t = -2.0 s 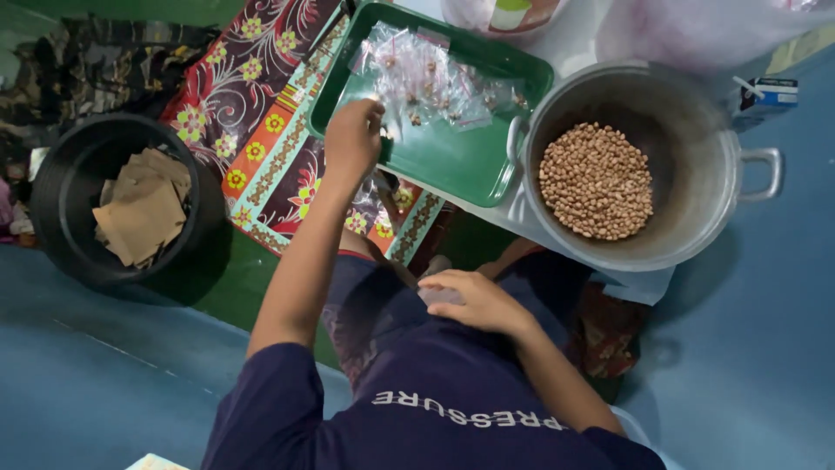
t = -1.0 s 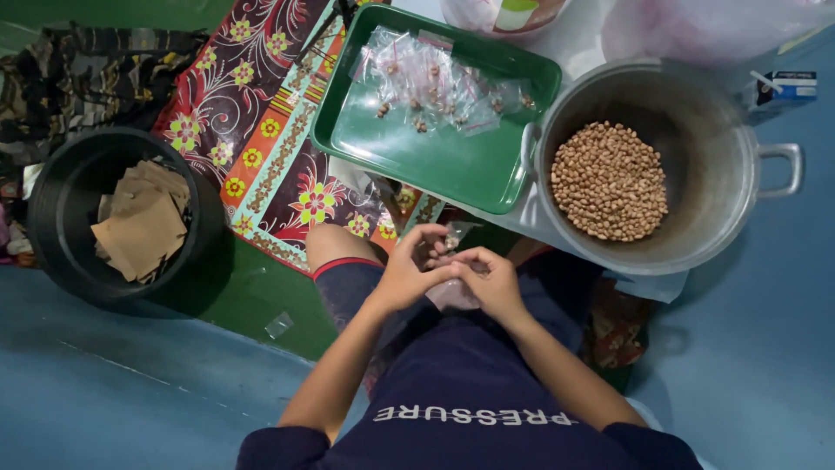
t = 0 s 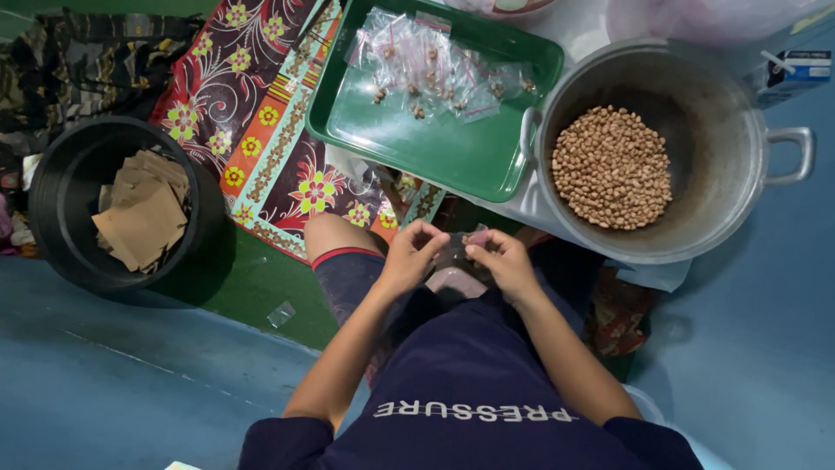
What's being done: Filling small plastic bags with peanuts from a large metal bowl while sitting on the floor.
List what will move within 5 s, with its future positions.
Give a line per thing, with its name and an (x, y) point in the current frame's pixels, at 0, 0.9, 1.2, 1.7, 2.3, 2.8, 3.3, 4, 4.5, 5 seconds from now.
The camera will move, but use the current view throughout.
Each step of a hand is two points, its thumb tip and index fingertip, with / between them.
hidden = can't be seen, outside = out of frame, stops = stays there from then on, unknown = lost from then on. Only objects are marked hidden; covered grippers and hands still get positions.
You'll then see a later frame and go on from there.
small clear plastic bag with peanuts: (466, 244) (524, 258) (523, 269) (521, 271) (525, 268) (520, 261) (521, 259) (525, 262) (538, 283) (549, 296)
left hand: (447, 233)/(442, 235) (405, 263)/(402, 269) (387, 260)/(385, 265) (382, 258)/(380, 261) (387, 251)/(384, 252) (380, 248)/(378, 249) (381, 245)/(379, 246) (382, 245)/(379, 247) (389, 204)/(386, 202) (414, 198)/(411, 195)
right hand: (467, 244)/(470, 237) (523, 265)/(529, 265) (524, 275)/(528, 277) (522, 277)/(529, 278) (524, 274)/(532, 277) (521, 268)/(529, 271) (523, 267)/(529, 269) (525, 270)/(532, 270) (537, 290)/(542, 293) (549, 304)/(551, 304)

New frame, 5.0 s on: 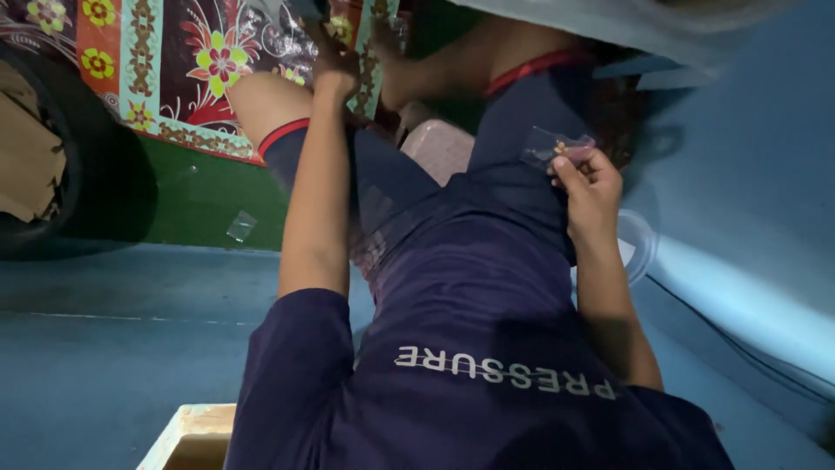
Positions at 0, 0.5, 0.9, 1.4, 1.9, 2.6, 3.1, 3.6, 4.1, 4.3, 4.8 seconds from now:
small clear plastic bag with peanuts: (557, 148) (540, 141) (541, 143) (544, 139) (542, 139) (553, 139) (577, 157) (572, 159) (539, 167) (522, 182) (477, 180)
small clear plastic bag: hidden hidden hidden hidden hidden hidden hidden hidden hidden (380, 106) (438, 191)
left hand: (352, 55)/(347, 52) (364, 81)/(360, 89) (383, 81)/(374, 80) (373, 54)/(375, 54) (374, 65)/(381, 64) (350, 53)/(350, 58) (337, 40)/(330, 32) (343, 36)/(329, 36) (341, 29)/(345, 17) (366, 98)/(362, 78) (462, 188)/(457, 168)
right hand: (557, 158)/(560, 158) (544, 151)/(551, 149) (544, 151)/(550, 149) (548, 149)/(551, 149) (546, 149)/(550, 147) (554, 150)/(560, 151) (576, 171)/(580, 169) (569, 172)/(576, 172) (522, 169)/(544, 185) (508, 183)/(513, 175) (458, 198)/(457, 171)

